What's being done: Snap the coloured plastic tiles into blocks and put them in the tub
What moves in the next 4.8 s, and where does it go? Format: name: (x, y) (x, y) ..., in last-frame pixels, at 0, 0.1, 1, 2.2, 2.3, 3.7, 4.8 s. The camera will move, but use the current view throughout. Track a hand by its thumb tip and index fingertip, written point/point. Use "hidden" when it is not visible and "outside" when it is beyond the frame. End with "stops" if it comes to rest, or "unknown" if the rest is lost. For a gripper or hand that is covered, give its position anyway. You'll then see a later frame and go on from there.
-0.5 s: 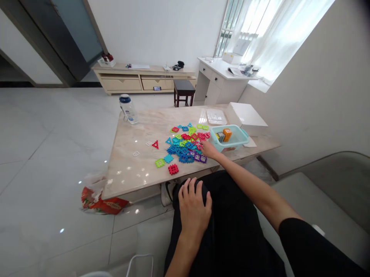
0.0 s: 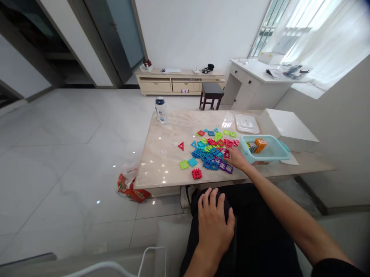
red square tile: (227, 154) (227, 154) (224, 176) (226, 176) (227, 176) (219, 172) (232, 175)
left hand: (230, 210)/(228, 194) (231, 211)/(228, 195) (235, 206)/(233, 195) (227, 185)/(224, 179) (225, 180)/(222, 176) (218, 178)/(213, 175) (230, 172)/(223, 171)
right hand: (225, 158)/(224, 151) (223, 158)/(223, 151) (219, 179)/(218, 169) (220, 181)/(217, 170) (221, 181)/(217, 171) (218, 179)/(217, 164) (229, 183)/(225, 171)

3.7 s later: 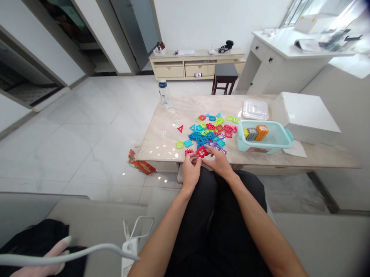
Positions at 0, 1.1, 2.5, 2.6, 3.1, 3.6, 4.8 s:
red square tile: (202, 152) (214, 155) (188, 152) stops
left hand: (200, 157)/(197, 155) (212, 153)/(207, 152) (206, 202)/(206, 182) (206, 202)/(206, 182) (206, 202)/(206, 181) (204, 201)/(205, 182) (215, 186)/(216, 169)
right hand: (201, 159)/(203, 145) (210, 163)/(209, 152) (190, 157)/(189, 149) (190, 158)/(189, 149) (191, 159)/(190, 150) (190, 160)/(189, 147) (215, 152)/(215, 150)

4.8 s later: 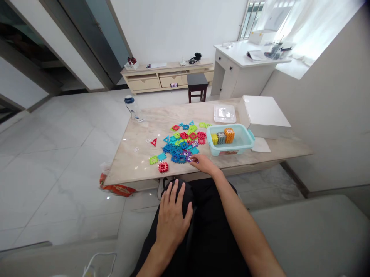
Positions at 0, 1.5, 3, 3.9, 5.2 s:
red square tile: (184, 135) (183, 137) (174, 181) (169, 184) (175, 183)
left hand: (187, 203)/(186, 184) (177, 209)/(179, 192) (165, 193)/(156, 179) (167, 184)/(165, 180) (173, 187)/(169, 179)
right hand: (190, 163)/(190, 161) (181, 139)/(185, 137) (175, 176)/(177, 178) (169, 178)/(178, 182) (169, 177)/(175, 182)

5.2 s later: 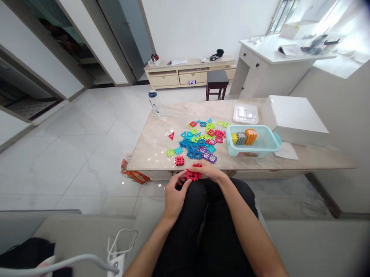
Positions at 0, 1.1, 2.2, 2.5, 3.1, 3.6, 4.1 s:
red square tile: (193, 175) (194, 177) (175, 166) (177, 160) (180, 159) stops
red square tile: (198, 174) (201, 178) (207, 173) (208, 167) stops
left hand: (190, 180)/(186, 172) (193, 182)/(192, 174) (179, 170)/(175, 162) (175, 166)/(177, 158) (177, 164)/(181, 157) (179, 165)/(183, 158) (181, 164)/(183, 159)
right hand: (188, 169)/(192, 175) (192, 172)/(196, 177) (200, 164)/(197, 166) (203, 159)/(200, 162) stops

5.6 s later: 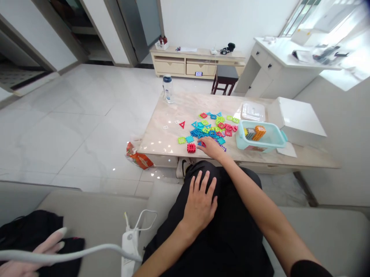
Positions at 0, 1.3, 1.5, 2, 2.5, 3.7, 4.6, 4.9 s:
red square tile: (203, 144) (193, 147) (193, 147) (192, 147) (192, 147) hidden hidden hidden
red square tile: hidden hidden hidden (204, 149) (211, 167) (193, 147) stops
left hand: (214, 197)/(218, 179) (213, 197)/(214, 179) (212, 197)/(214, 179) (208, 189)/(210, 177) (211, 171)/(208, 172) (198, 198)/(205, 193) stops
right hand: (198, 146)/(197, 144) (191, 151)/(192, 146) (191, 151)/(192, 146) (203, 140)/(198, 147) (220, 164)/(209, 161) (193, 151)/(193, 147) stops

